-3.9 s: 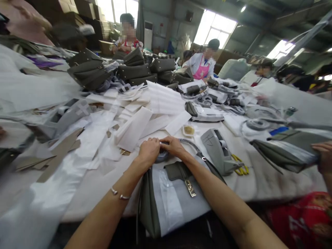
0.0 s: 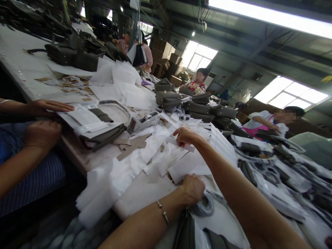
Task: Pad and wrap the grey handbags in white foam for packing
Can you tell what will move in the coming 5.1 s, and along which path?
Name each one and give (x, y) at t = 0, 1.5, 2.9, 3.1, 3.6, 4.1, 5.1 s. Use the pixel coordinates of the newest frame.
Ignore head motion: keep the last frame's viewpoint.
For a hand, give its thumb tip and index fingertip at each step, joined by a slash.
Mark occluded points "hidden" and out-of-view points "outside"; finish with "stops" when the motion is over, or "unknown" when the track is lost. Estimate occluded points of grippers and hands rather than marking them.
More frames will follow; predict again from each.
coiled grey bag strap: (204, 204) (203, 199) (212, 204) (211, 204) (207, 199) (209, 199) (212, 200)
small white wrapping strip: (182, 145) (229, 192) (224, 206) (225, 209) (217, 186) (220, 195) (218, 194)
left hand: (201, 193)/(200, 189) (205, 191)/(203, 187) (213, 177)/(206, 188) (218, 187)/(208, 192) (216, 189)/(208, 192) (222, 194)/(213, 198) (215, 205)/(211, 197)
right hand: (178, 143)/(173, 137) (232, 200)/(230, 196) (221, 202)/(217, 192) (227, 205)/(216, 195) (220, 204)/(211, 198) (218, 205)/(221, 195) (220, 201)/(221, 205)

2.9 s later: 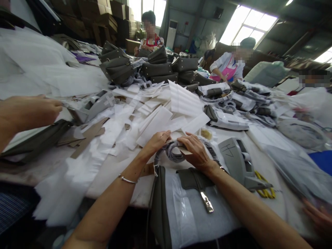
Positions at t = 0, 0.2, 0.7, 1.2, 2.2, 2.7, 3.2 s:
small white wrapping strip: (184, 149) (182, 151) (177, 136) (180, 142) (180, 142) (185, 147) (186, 148)
left hand: (173, 131)/(171, 142) (178, 137)/(173, 144) (178, 139)/(174, 144) (180, 141)/(175, 147) (179, 151)/(175, 146) (181, 150)/(178, 147) (181, 150)/(178, 148)
right hand: (182, 147)/(176, 141) (184, 147)/(174, 144) (180, 149)/(172, 148) (178, 150)/(182, 142) (181, 146)/(183, 148) stops

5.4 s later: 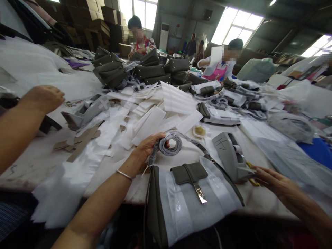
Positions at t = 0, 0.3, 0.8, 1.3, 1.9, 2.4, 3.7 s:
right hand: (254, 168)/(249, 170) (251, 167)/(248, 167) (261, 182)/(259, 183) (231, 169)/(230, 169) (170, 139)/(172, 130) (166, 137)/(169, 133) (172, 129)/(174, 132)

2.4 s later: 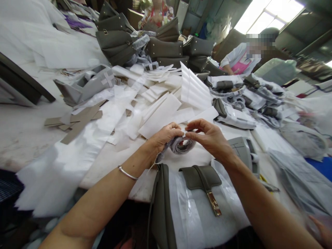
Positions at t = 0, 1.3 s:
right hand: (185, 133)/(188, 129) (198, 126)/(198, 130)

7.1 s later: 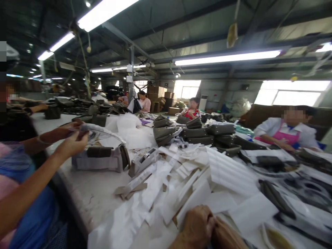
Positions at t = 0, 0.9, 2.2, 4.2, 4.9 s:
coiled grey bag strap: hidden outside outside (226, 239) (226, 239)
rectangular white foam pad: (195, 201) (195, 201) (195, 201) (199, 199) outside
left hand: (215, 222)/(216, 221) (219, 227)/(217, 228) (220, 238)/(217, 224) (194, 200)/(192, 194) outside
right hand: (206, 233)/(202, 233) (222, 240)/(215, 236) unknown

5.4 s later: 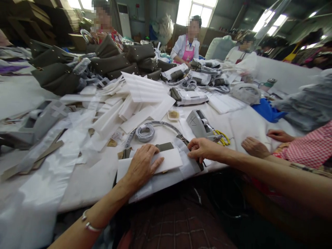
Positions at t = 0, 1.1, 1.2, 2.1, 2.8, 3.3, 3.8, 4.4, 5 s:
rectangular white foam pad: (150, 164) (150, 165) (150, 165) (152, 168) (155, 170) (158, 166) (167, 164) (167, 166) (162, 164)
left hand: (161, 157)/(159, 155) (156, 156)/(162, 150) (160, 163)/(170, 158) (172, 176)/(177, 168) (179, 176)/(176, 170) (179, 176)/(177, 167) (176, 177)/(175, 163) (169, 171)/(168, 157) (141, 178)/(137, 166)
right hand: (187, 157)/(188, 151) (179, 160)/(183, 157) (178, 159)/(183, 156) (183, 159)/(181, 158) (185, 162)/(182, 159) (185, 161)/(184, 153) (191, 156)/(192, 150) (175, 153)/(175, 153) (153, 154)/(152, 150)

